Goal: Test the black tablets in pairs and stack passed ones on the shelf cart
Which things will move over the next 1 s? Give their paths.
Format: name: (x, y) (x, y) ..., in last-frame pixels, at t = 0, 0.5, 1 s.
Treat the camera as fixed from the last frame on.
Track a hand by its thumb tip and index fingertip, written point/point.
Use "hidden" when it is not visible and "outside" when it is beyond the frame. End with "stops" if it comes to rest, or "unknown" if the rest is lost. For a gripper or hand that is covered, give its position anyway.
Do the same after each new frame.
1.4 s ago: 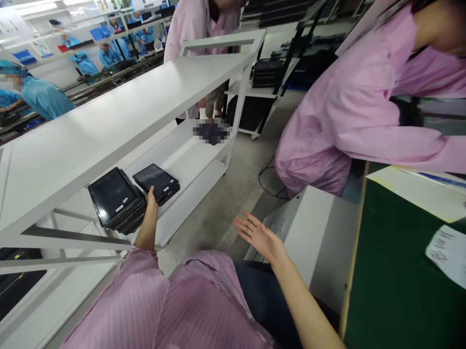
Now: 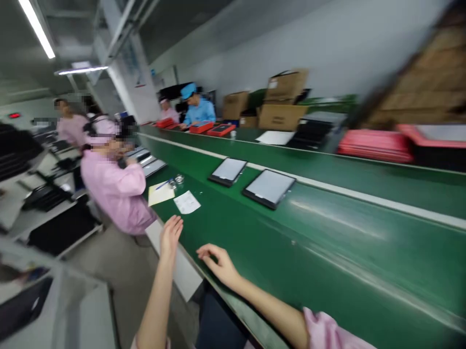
black tablet with white screen: (228, 171) (240, 176) (250, 181)
black tablet with white screen: (269, 187) (286, 186) (296, 192)
right hand: (202, 258)/(198, 256) (280, 195)/(277, 199) (300, 197)/(293, 199)

